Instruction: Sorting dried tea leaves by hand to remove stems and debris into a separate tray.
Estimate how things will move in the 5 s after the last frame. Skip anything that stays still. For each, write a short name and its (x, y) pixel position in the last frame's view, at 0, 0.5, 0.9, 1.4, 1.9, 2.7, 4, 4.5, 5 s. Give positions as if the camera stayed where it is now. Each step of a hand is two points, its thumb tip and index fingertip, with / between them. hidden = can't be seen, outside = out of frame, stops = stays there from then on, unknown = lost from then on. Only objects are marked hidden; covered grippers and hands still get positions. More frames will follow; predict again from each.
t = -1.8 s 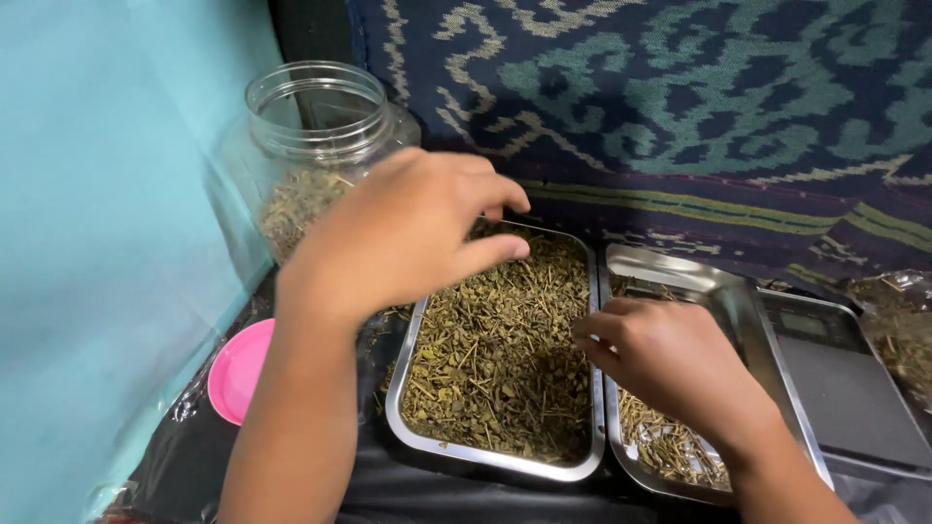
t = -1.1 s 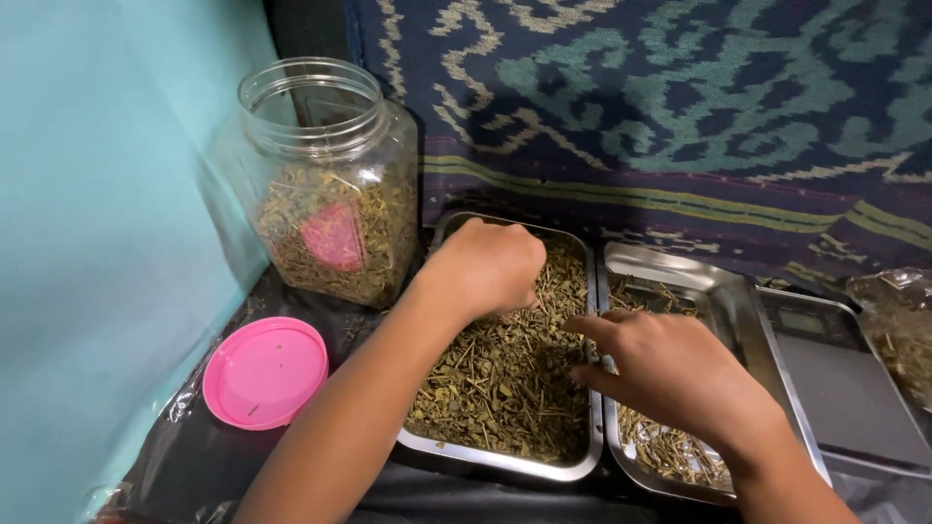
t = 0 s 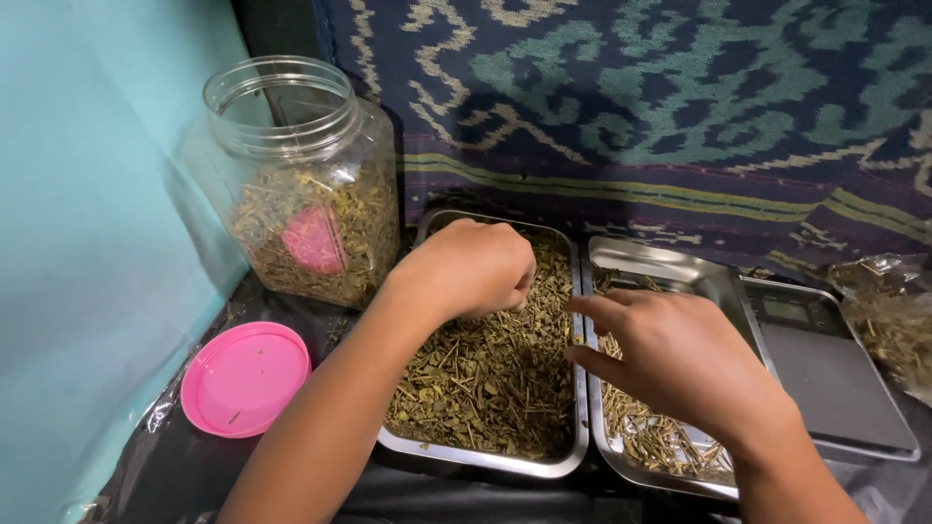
left hand: (512, 301)/(501, 313) (557, 313)/(545, 308) (497, 286)/(505, 274) (514, 302)/(500, 313) (515, 308)/(501, 313) (578, 314)/(560, 315) (517, 301)/(515, 266) (505, 289)/(514, 245) (495, 280)/(499, 233)
right hand: (573, 357)/(573, 307) (571, 325)/(578, 318) (671, 301)/(672, 299) (638, 332)/(639, 286) (617, 340)/(622, 296) (595, 334)/(607, 329) (551, 369)/(557, 388) (642, 314)/(637, 298) (576, 378)/(565, 316)

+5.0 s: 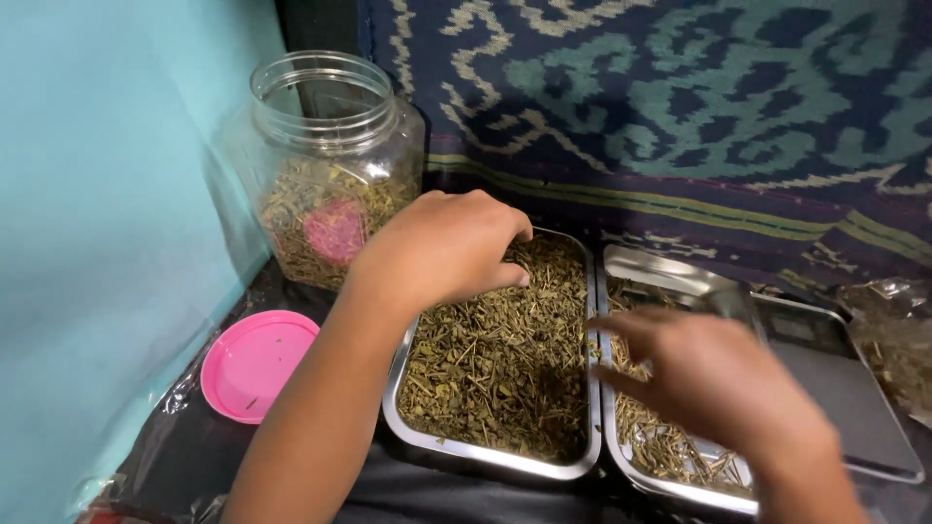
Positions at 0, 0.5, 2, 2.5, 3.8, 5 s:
left hand: (523, 282)/(526, 236) (531, 282)/(533, 235) (552, 289)/(547, 294) (616, 331)/(610, 319) (393, 103)/(387, 107) (454, 253)/(450, 256)
right hand: (595, 383)/(585, 321) (515, 388)/(493, 357) (615, 308)/(627, 299) (620, 318)/(629, 305) (539, 376)/(542, 349) (680, 354)/(700, 308)

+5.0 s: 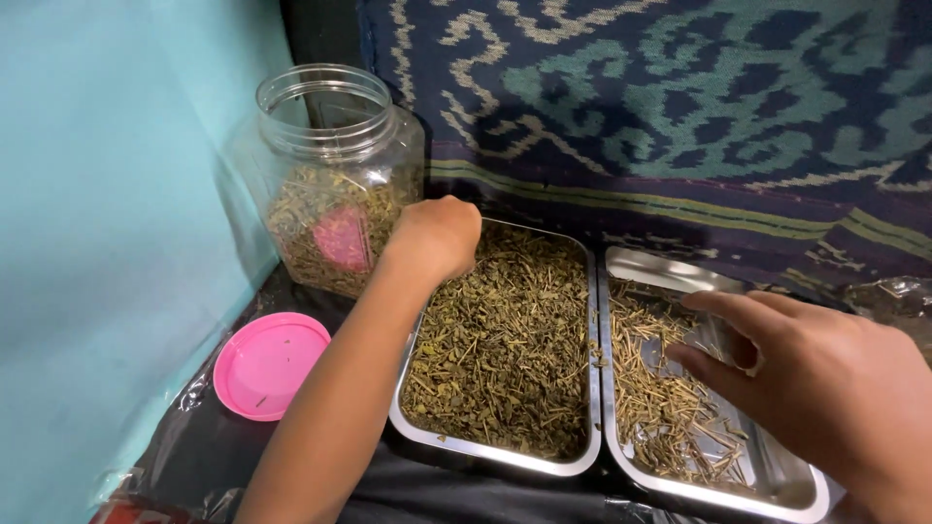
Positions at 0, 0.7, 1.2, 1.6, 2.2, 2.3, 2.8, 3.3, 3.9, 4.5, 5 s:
dried tea leaf: hidden hidden (479, 135) (337, 65) hidden hidden hidden hidden hidden hidden hidden
dried tea leaf: hidden hidden hidden hidden hidden hidden hidden hidden (554, 339) (586, 305) (546, 248)
left hand: (456, 256)/(452, 259) (469, 261)/(461, 268) (478, 143)/(480, 124) (334, 76)/(330, 73) (486, 108)/(476, 94) (531, 181)/(524, 161) (551, 254)/(552, 218) (554, 264)/(556, 219) (551, 269)/(553, 223) (584, 310)/(577, 303) (544, 248)/(542, 248)
right hand: (676, 353)/(696, 307) (657, 385)/(654, 318) (568, 406)/(559, 348) (571, 407)/(566, 344) (566, 407)/(555, 347) (557, 411)/(546, 355) (544, 391)/(552, 397) (553, 363)/(556, 357) (555, 349)/(563, 343) (584, 313)/(600, 310) (566, 327)/(588, 319)

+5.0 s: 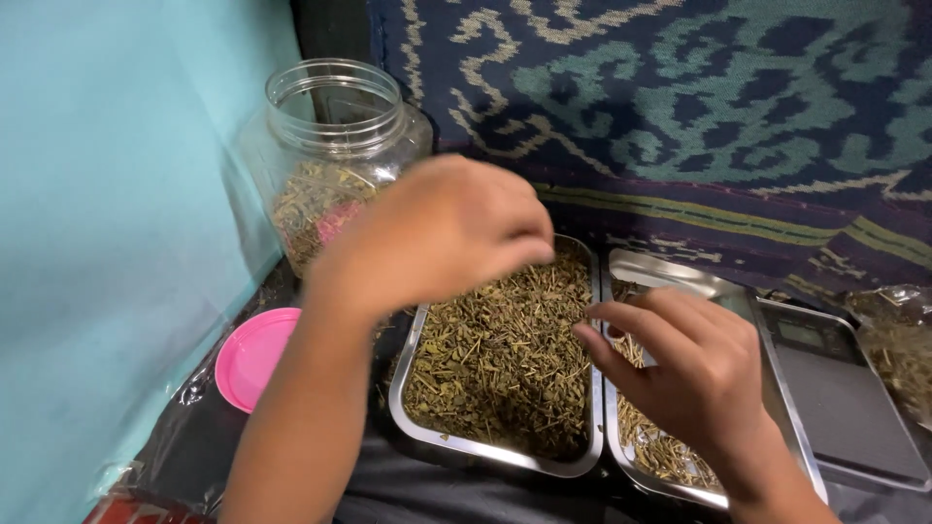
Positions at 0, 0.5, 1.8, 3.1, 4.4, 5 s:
dried tea leaf: (553, 252) (385, 82) hidden hidden hidden hidden
small dried tea sprig: hidden hidden (535, 373) (601, 329) (614, 311) (615, 312)
left hand: (551, 252)/(548, 252) (370, 73)/(372, 89) (413, 99)/(396, 83) (595, 335)/(561, 330) (603, 331)/(588, 309) (597, 311)/(578, 310)
right hand: (571, 332)/(593, 324) (542, 404)/(526, 361) (540, 375)/(551, 374) (597, 327)/(616, 337) (621, 320)/(627, 317) (626, 321)/(634, 322)

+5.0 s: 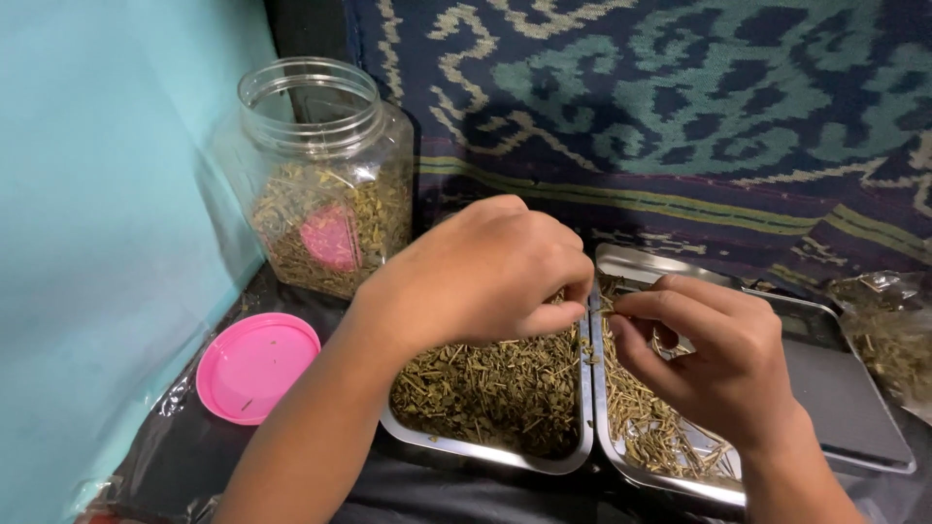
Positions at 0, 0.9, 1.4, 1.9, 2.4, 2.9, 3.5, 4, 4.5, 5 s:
left hand: (582, 309)/(563, 308) (588, 322)/(573, 308) (580, 316)/(570, 303) (576, 316)/(560, 311) (557, 304)/(549, 303) (520, 173)/(515, 177) (371, 79)/(368, 54) (526, 325)/(510, 306) (520, 317)/(496, 314) (528, 342)/(545, 323)
right hand: (611, 319)/(619, 319) (600, 327)/(614, 323) (605, 331)/(611, 311) (608, 326)/(616, 324) (682, 325)/(688, 294) (636, 348)/(643, 308) (584, 383)/(582, 327) (549, 385)/(559, 372) (539, 385)/(554, 395) (556, 323)/(568, 316)

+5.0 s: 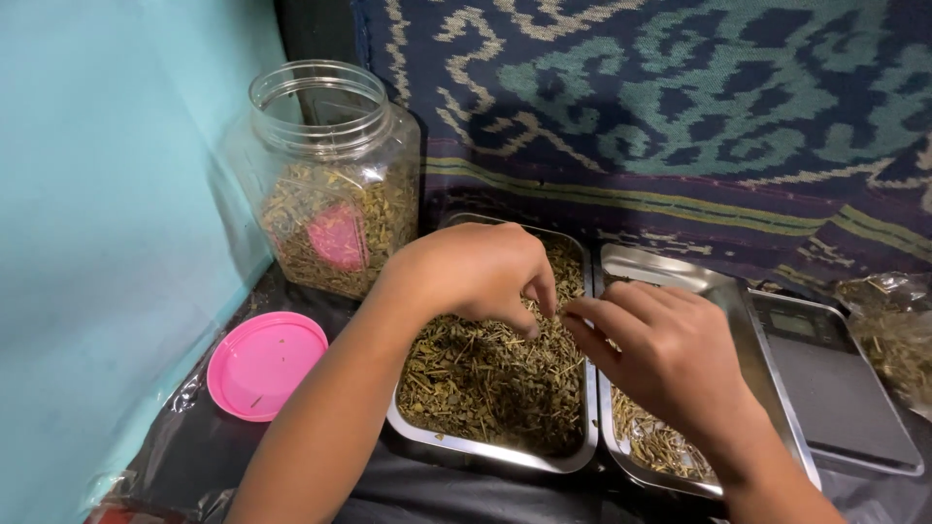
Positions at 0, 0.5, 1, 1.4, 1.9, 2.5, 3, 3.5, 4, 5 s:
dried green tea leaf: hidden hidden hidden hidden hidden (497, 152) (328, 73) hidden hidden hidden
left hand: (534, 340)/(550, 321) (565, 334)/(555, 314) (524, 289)/(522, 280) (550, 300)/(521, 287) (533, 287)/(529, 289) (495, 156)/(485, 142) (317, 82)/(316, 90) (459, 103)/(436, 89) (509, 218)/(507, 174) (517, 289)/(522, 265)
right hand: (562, 321)/(573, 314) (566, 315)/(580, 307) (589, 326)/(592, 300) (604, 323)/(604, 293) (603, 329)/(602, 300) (595, 337)/(598, 302) (578, 354)/(580, 313) (538, 395)/(526, 356) (551, 372)/(533, 340) (547, 324)/(550, 320)

